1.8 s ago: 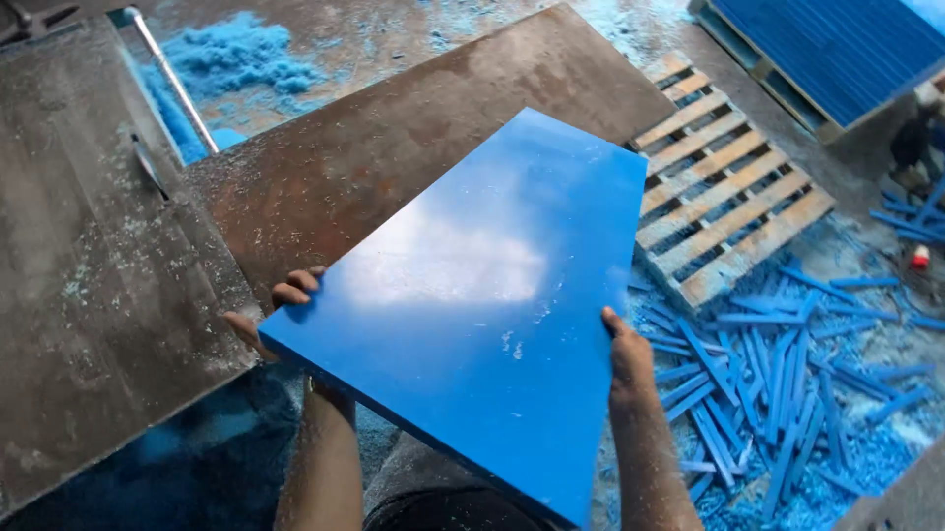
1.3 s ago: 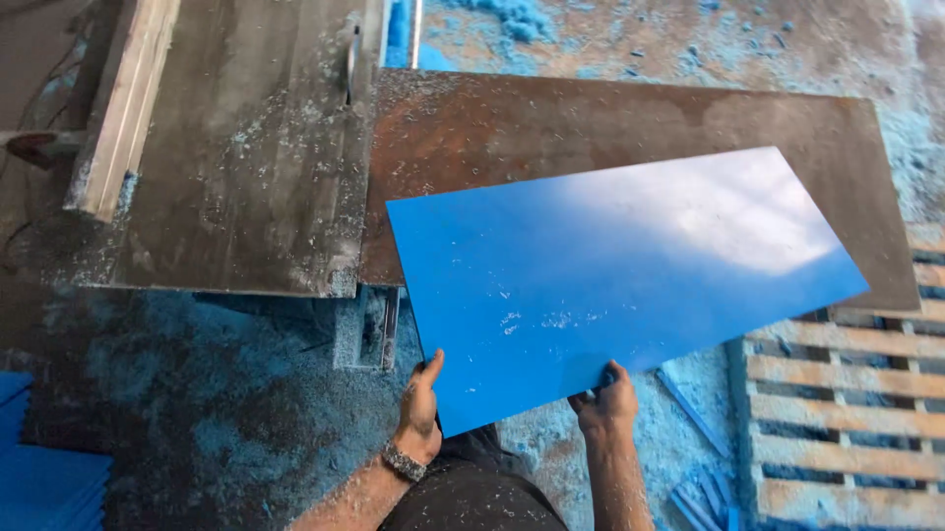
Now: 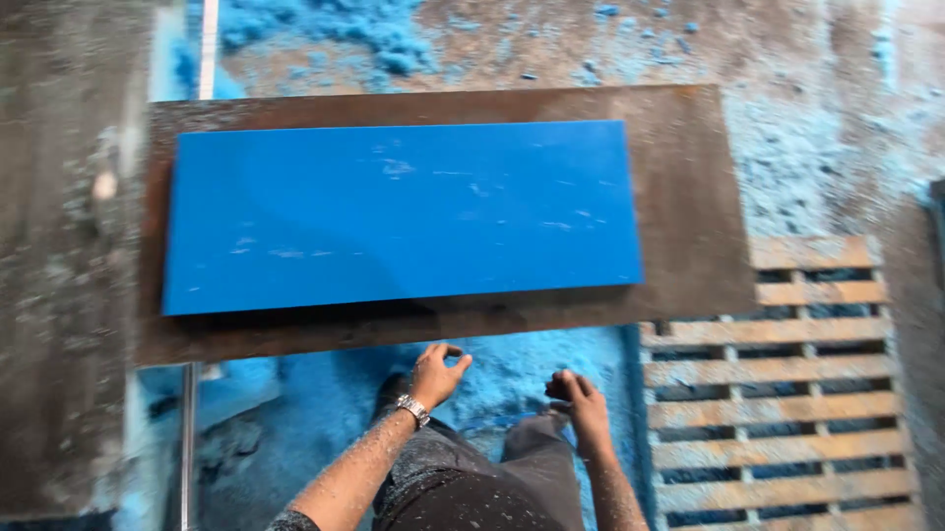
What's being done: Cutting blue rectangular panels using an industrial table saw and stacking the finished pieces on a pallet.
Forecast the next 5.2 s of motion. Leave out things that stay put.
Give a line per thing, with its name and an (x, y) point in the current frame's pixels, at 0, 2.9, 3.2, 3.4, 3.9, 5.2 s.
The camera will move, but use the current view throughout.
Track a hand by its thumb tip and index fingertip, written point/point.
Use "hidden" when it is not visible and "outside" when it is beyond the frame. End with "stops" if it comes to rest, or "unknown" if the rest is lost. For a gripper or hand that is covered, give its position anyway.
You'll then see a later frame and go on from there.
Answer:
blue plastic panel: (402, 214) (402, 214) (402, 214) (402, 214) (402, 214) (333, 155)
left hand: (466, 357)/(457, 353) outside outside (411, 3)/(419, 0) (350, 83)/(350, 87) (457, 73)/(471, 68)

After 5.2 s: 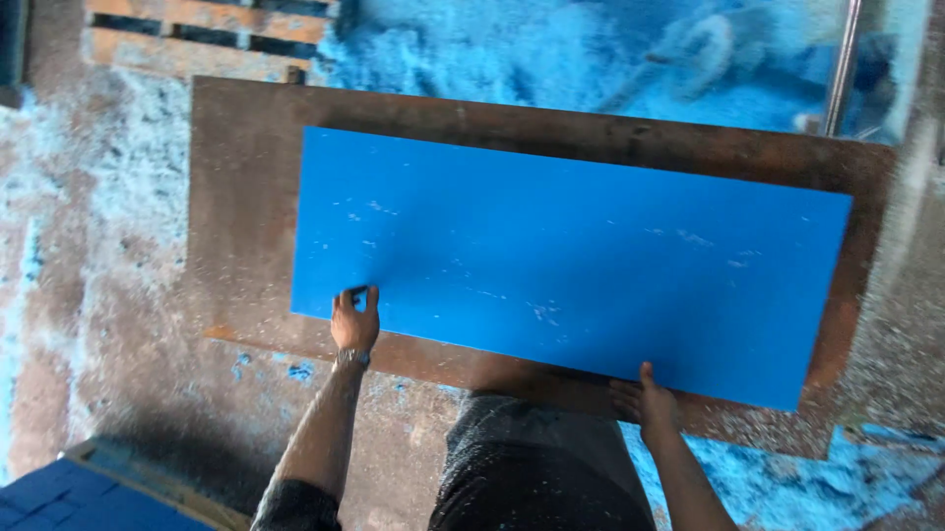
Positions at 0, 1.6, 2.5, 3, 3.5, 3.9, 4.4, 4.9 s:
blue plastic panel: (561, 263) (626, 241) (612, 233) (601, 249) (619, 244) (679, 244) (716, 251) (758, 250)
left hand: (375, 291)/(361, 293) (454, 234)/(420, 219) (561, 351)/(536, 339) (408, 267)/(413, 238) (354, 176)/(333, 193) (431, 177)/(390, 180) (507, 189)/(455, 189) (545, 186)/(492, 194)
right hand: (649, 365)/(633, 374) (891, 452)/(853, 475) outside (836, 472)/(788, 488) (780, 412)/(742, 419) (862, 398)/(819, 422) outside/(928, 439) outside

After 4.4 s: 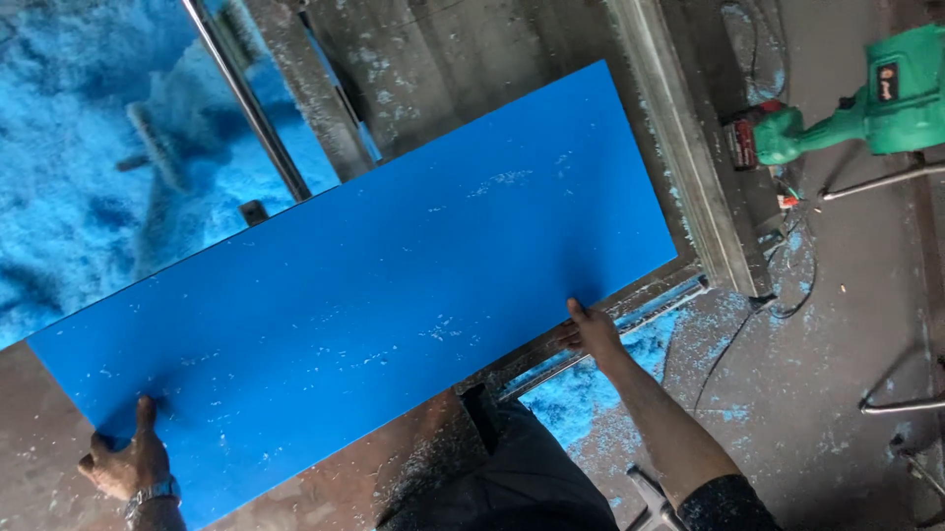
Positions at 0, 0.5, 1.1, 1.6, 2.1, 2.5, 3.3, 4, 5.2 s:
blue plastic panel: (376, 292) (410, 267) (415, 261) (422, 260) (421, 273) (408, 278) (429, 270) (412, 275) (429, 270)
rusty metal sliding saw table: (199, 428) (199, 428) (199, 428) (199, 428) (199, 428) (199, 428) (199, 428) (153, 464) (113, 475)
left hand: (148, 396)/(102, 431) (175, 370)/(136, 411) (186, 370)/(143, 405) (328, 405)/(272, 376) (361, 435)/(308, 392) (365, 435)/(314, 390) (371, 431)/(317, 381) stops
right hand: (572, 301)/(561, 318) (597, 285)/(586, 298) (604, 281)/(593, 287) (560, 324)/(572, 275) (552, 322)/(555, 276) (561, 316)/(567, 262) stops

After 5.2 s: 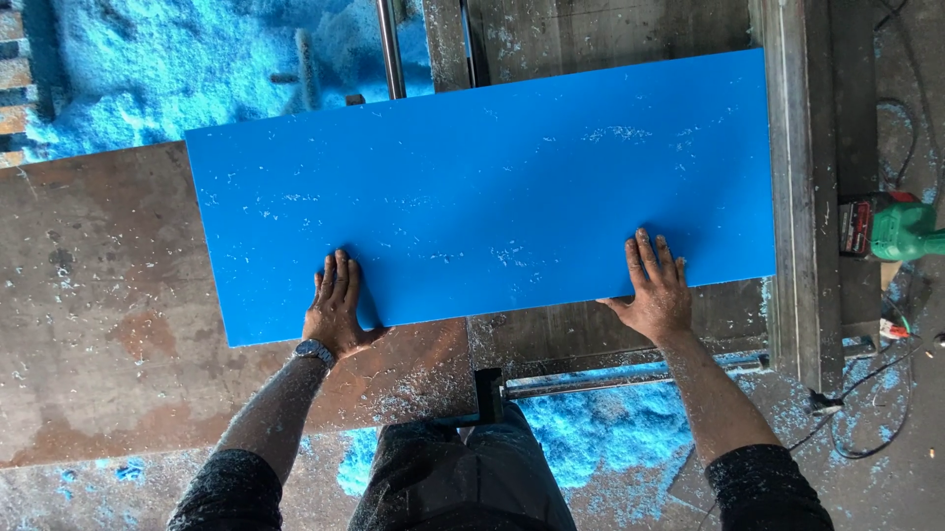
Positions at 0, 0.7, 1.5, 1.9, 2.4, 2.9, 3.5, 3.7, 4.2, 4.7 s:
blue plastic panel: (487, 199) (487, 200) (483, 199) (493, 202) (494, 199) (494, 196) (481, 132) (492, 121) stops
rusty metal sliding saw table: (170, 295) (173, 299) (229, 296) (187, 289) (177, 291) (181, 285) (226, 257) (266, 241) (193, 207) (189, 209)
left hand: (385, 328)/(355, 261) (387, 328)/(355, 261) (395, 326)/(363, 255) (393, 332)/(358, 260) (388, 333)/(357, 257) (385, 327)/(357, 251) (364, 281)/(333, 200) (388, 260)/(347, 187) (385, 243)/(345, 165) (384, 234)/(346, 160)
right hand: (604, 294)/(626, 241) (603, 294)/(628, 242) (609, 291)/(636, 237) (611, 297)/(634, 241) (611, 290)/(633, 238) (611, 287)/(633, 235) (593, 238)/(624, 176) (599, 225)/(634, 163) (602, 204)/(632, 138) (602, 201)/(629, 139)

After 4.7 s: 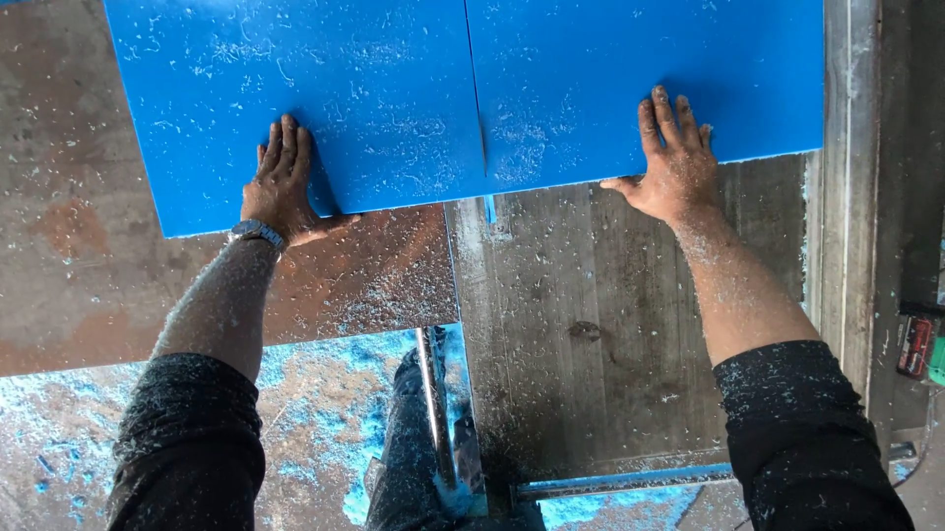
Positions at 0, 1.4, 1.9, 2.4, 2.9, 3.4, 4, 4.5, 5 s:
blue plastic panel: (472, 74) (279, 47) (260, 29) (242, 1) outside (149, 41) (138, 79) (416, 422) (539, 512)
rusty metal sliding saw table: (140, 184) (119, 176) (84, 180) outside stops
left hand: (352, 216)/(303, 128) (338, 194)/(291, 102) (273, 137)/(268, 90) (242, 73)/(248, 57) outside outside outside/(11, 19) (326, 359)/(316, 315) (435, 437)/(426, 417)
right hand: (606, 179)/(642, 102) (682, 248)/(709, 230) unknown

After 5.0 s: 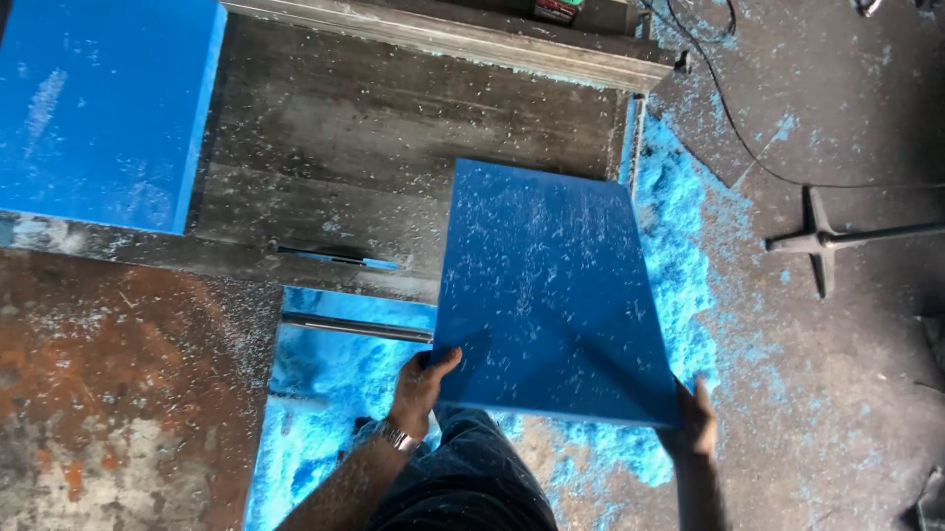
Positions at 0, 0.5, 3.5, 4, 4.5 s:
blue plastic panel: (554, 292) (552, 211) hidden hidden (383, 202)
short blue plastic panel: (96, 106) (96, 106) outside outside hidden
left hand: (457, 353)/(453, 360) (434, 370)/(433, 371) (79, 525)/outside outside (273, 437)/(271, 428)
right hand: (689, 384)/(651, 365) (576, 307)/(565, 310) unknown

